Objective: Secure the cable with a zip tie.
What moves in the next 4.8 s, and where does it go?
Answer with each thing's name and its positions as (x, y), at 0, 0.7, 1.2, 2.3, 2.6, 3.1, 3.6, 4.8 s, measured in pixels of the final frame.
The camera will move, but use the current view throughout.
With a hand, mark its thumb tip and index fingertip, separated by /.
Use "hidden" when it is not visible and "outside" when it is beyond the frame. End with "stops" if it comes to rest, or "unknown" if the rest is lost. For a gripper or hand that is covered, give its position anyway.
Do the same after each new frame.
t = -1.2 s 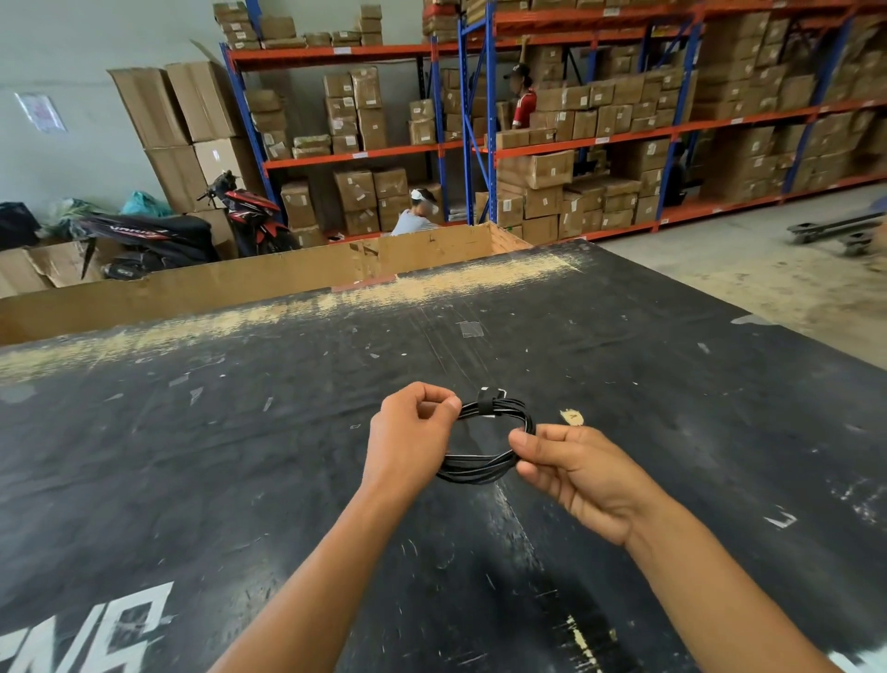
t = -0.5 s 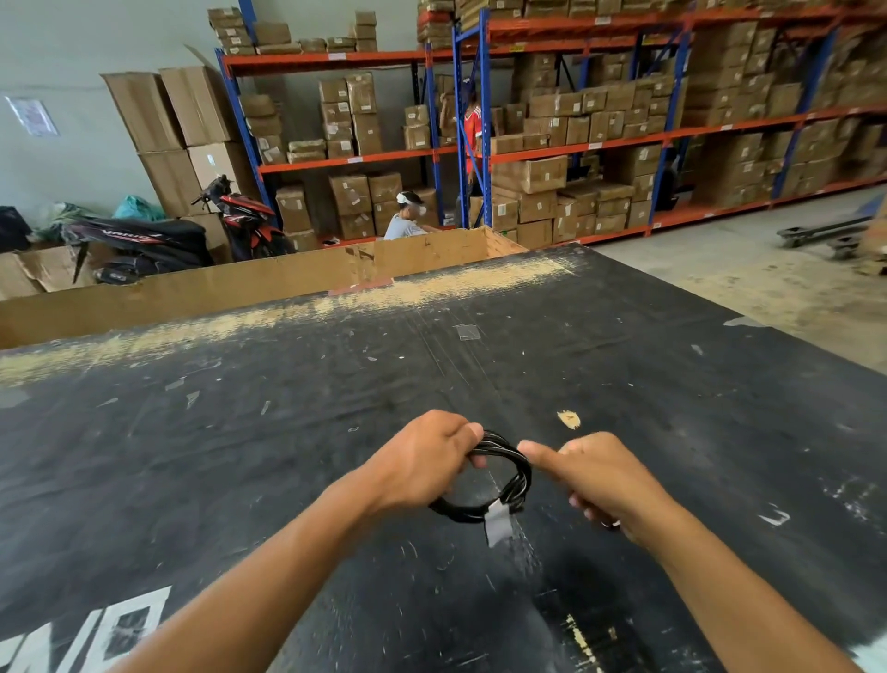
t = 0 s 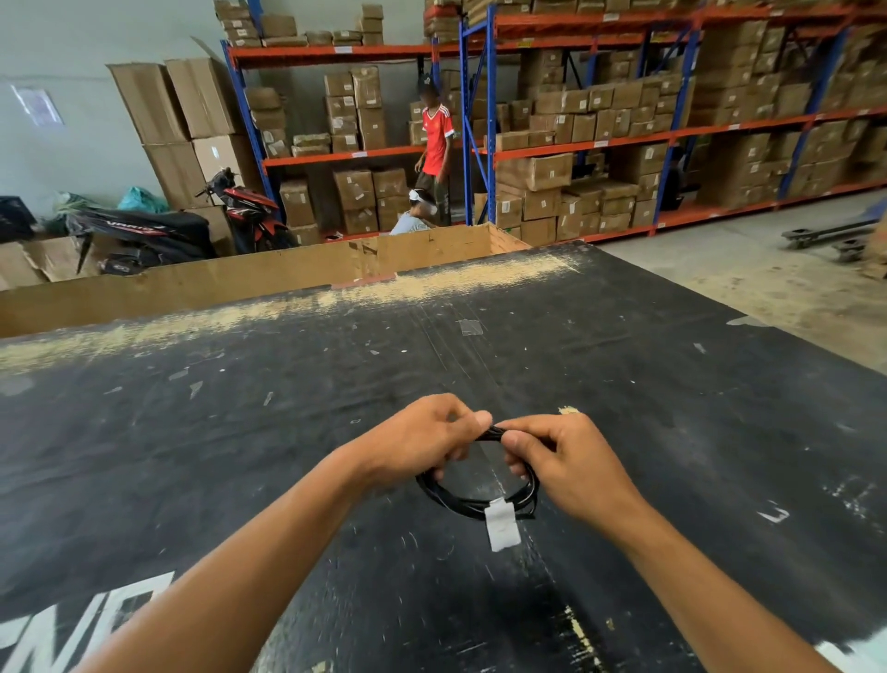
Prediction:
coiled black cable with white tag: (480, 473) (513, 453) (519, 455) (493, 459) (498, 457) (512, 463) (512, 457) (525, 459)
black cable tie strap: hidden hidden hidden (592, 421) (540, 448) (531, 441) (530, 420) (544, 413)
left hand: (488, 411)/(473, 439) (501, 402)/(508, 426) (512, 410)/(518, 418) (475, 412)/(480, 424) (485, 404)/(488, 420) (499, 405)/(495, 425) (504, 404)/(503, 414) (529, 425)/(512, 427)
right hand: (508, 435)/(487, 434) (551, 405)/(529, 413) (556, 414)/(541, 430) (561, 427)/(574, 443) (522, 458)/(520, 457) (540, 442)/(526, 437) (524, 429)/(523, 423) (538, 425)/(532, 405)

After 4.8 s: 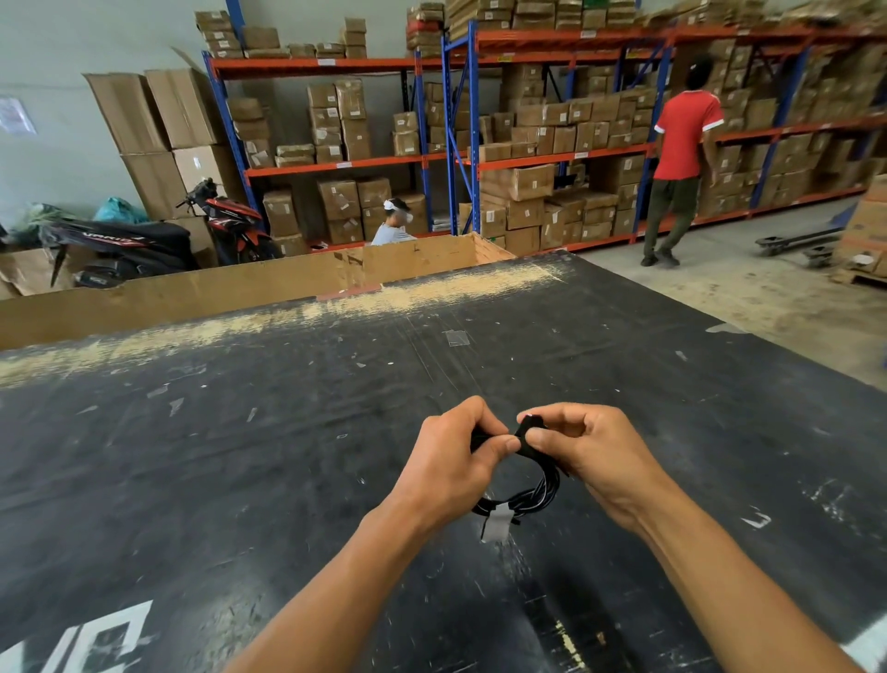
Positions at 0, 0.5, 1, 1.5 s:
coiled black cable with white tag: (513, 473) (518, 477) (476, 459) (409, 413)
black cable tie strap: (531, 426) (525, 431) (485, 403) (409, 364)
left hand: (516, 438)/(500, 441) (502, 427)/(501, 433) (459, 409)/(460, 416) (363, 382)/(367, 379)
right hand: (525, 438)/(519, 418) (526, 411)/(512, 426) (510, 385)/(495, 415) (438, 406)/(428, 402)

